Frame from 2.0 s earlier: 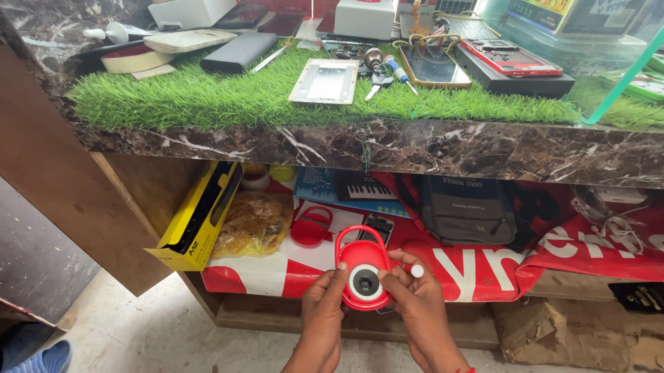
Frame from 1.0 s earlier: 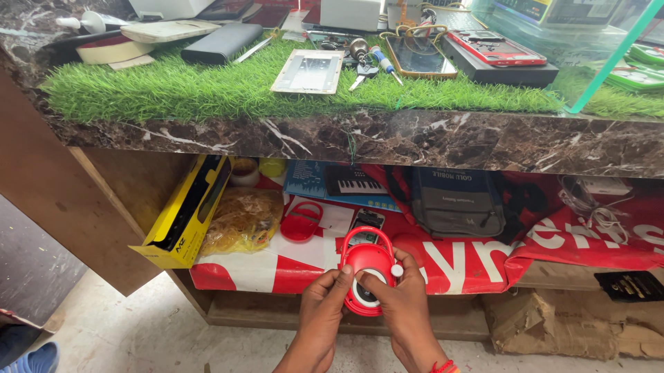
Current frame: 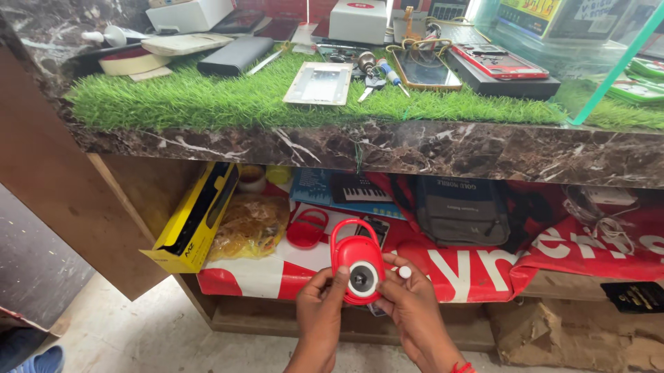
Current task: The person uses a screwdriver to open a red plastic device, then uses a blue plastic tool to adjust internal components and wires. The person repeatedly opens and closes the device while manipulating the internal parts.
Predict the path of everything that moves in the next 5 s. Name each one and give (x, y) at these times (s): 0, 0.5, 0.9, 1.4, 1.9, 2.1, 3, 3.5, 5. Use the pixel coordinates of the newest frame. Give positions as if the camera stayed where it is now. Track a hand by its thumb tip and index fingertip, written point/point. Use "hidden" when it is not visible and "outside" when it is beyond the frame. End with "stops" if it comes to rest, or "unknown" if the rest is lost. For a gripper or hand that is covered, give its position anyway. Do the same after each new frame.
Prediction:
red screwdriver with white cap: (403, 271) (406, 273) (403, 274) (399, 277) (401, 279) (403, 282) (398, 285) (398, 283) (442, 270)
left hand: (342, 268)/(353, 273) (349, 271)/(358, 273) (354, 281)/(351, 270) (352, 280)/(348, 270) (356, 281)/(354, 269) (354, 279)/(346, 263) (356, 277)/(337, 267) (354, 277)/(338, 269) (325, 260)/(358, 267)
right hand: (379, 281)/(381, 257) (380, 284)/(385, 254) (374, 286)/(381, 254) (369, 288)/(376, 254) (376, 288)/(383, 259) (377, 286)/(385, 261) (367, 289)/(379, 264) (370, 284)/(377, 266) (422, 253)/(420, 247)

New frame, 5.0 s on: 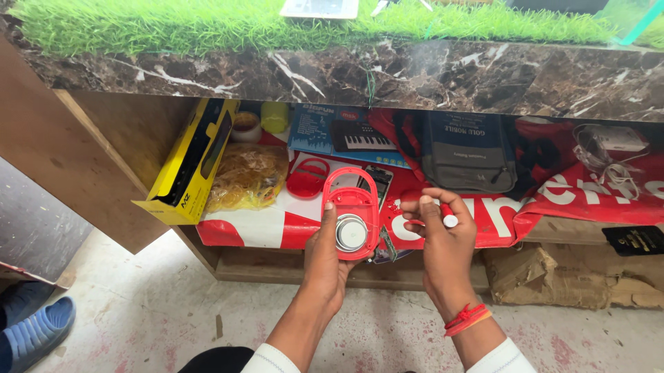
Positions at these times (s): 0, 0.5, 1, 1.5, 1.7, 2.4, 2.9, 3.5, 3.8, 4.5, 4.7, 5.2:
red plastic speaker casing: (350, 213) (334, 208) (326, 207) (324, 207) (324, 207) (344, 210) (361, 222) (346, 221) (343, 220) (320, 214) (325, 211) (329, 211)
red screwdriver with white cap: (446, 213) (415, 220) (401, 220) (401, 217) (405, 219) (416, 218) (418, 219) (419, 216) (432, 215) (410, 225) (412, 222) (401, 225)
flat blue and silver battery: hidden hidden hidden hidden hidden hidden (387, 246) (387, 246) (387, 246) (375, 221) (369, 216) (361, 217)
left hand: (326, 205)/(359, 212) (306, 204)/(341, 199) (300, 206)/(334, 199) (298, 204)/(333, 199) (299, 204)/(333, 200) (323, 206)/(348, 211) (355, 213)/(371, 217) (331, 213)/(356, 216) (329, 212)/(355, 216) (301, 209)/(330, 204) (301, 208)/(338, 203) (345, 219)/(342, 207)
right hand: (427, 197)/(424, 191) (391, 218)/(388, 203) (373, 248)/(380, 196) (375, 244)/(377, 194) (376, 243)/(383, 194) (381, 225)/(397, 186) (371, 227)/(400, 197) (392, 214)/(396, 194) (408, 214)/(411, 191) (388, 229)/(386, 208) (387, 225)/(388, 207) (368, 238)/(373, 212)

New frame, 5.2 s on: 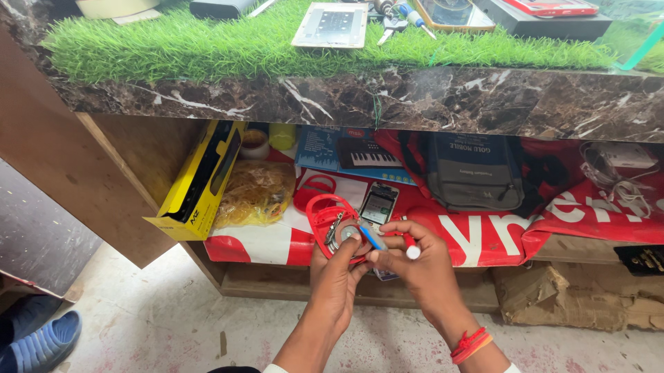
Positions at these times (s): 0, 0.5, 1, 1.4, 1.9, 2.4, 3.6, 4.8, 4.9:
red plastic speaker casing: (337, 228) (337, 223) (337, 224) (329, 229) (321, 232) (321, 232) (321, 228) stops
red screwdriver with white cap: (410, 243) (406, 243) (408, 245) (429, 225) (417, 244) (413, 247) (413, 250) (413, 252) (407, 256)
flat blue and silver battery: (370, 237) (367, 241) (369, 250) (358, 243) (344, 233) (344, 233) (346, 233) (350, 235) (351, 236)
left hand: (354, 237)/(350, 224) (364, 242)/(355, 226) (364, 243)/(354, 226) (349, 236)/(348, 230) (333, 230)/(336, 228) (334, 230)/(336, 227) (336, 231)/(338, 224) (339, 233)/(339, 223) (341, 233)/(341, 224)
right hand: (377, 256)/(381, 230) (373, 255)/(382, 235) (378, 250)/(386, 233) (445, 216)/(410, 205) (399, 238)/(398, 239) (392, 244)/(392, 240) (390, 249)/(390, 244) (391, 251)/(389, 248) (385, 257)/(383, 254)

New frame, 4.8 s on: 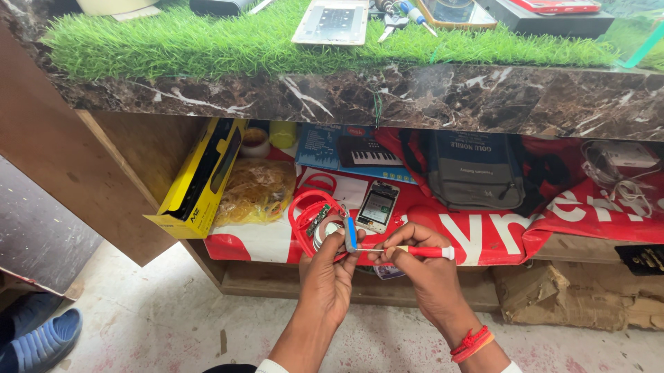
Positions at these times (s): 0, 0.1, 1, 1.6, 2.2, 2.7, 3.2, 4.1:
red plastic speaker casing: (320, 225) (319, 224) (317, 224) (321, 225) (321, 224) (322, 221) (320, 220) (331, 216)
red screwdriver with white cap: (413, 251) (408, 255) (416, 250) (406, 255) (416, 249) (413, 245) (415, 247) (430, 246)
flat blue and silver battery: (351, 233) (352, 234) (350, 234) (354, 236) (354, 236) (357, 239) (358, 241) (368, 247)
left hand: (340, 231)/(339, 222) (342, 232)/(341, 222) (340, 232)/(336, 219) (343, 232)/(342, 223) (343, 232)/(340, 221) (350, 234)/(344, 220) (349, 236)/(342, 217) (362, 243)/(354, 222)
right hand: (391, 249)/(389, 246) (385, 256)/(383, 253) (392, 249)/(392, 247) (383, 256)/(382, 255) (394, 248)/(394, 245) (390, 242)/(389, 239) (393, 244)/(391, 243) (398, 235)/(396, 234)

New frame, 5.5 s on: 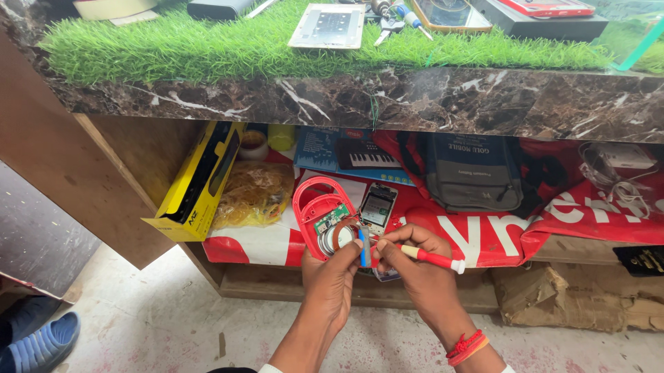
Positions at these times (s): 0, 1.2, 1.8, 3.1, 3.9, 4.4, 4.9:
right hand: (382, 242)/(381, 242) (378, 251)/(370, 247) (378, 254)/(383, 251) stops

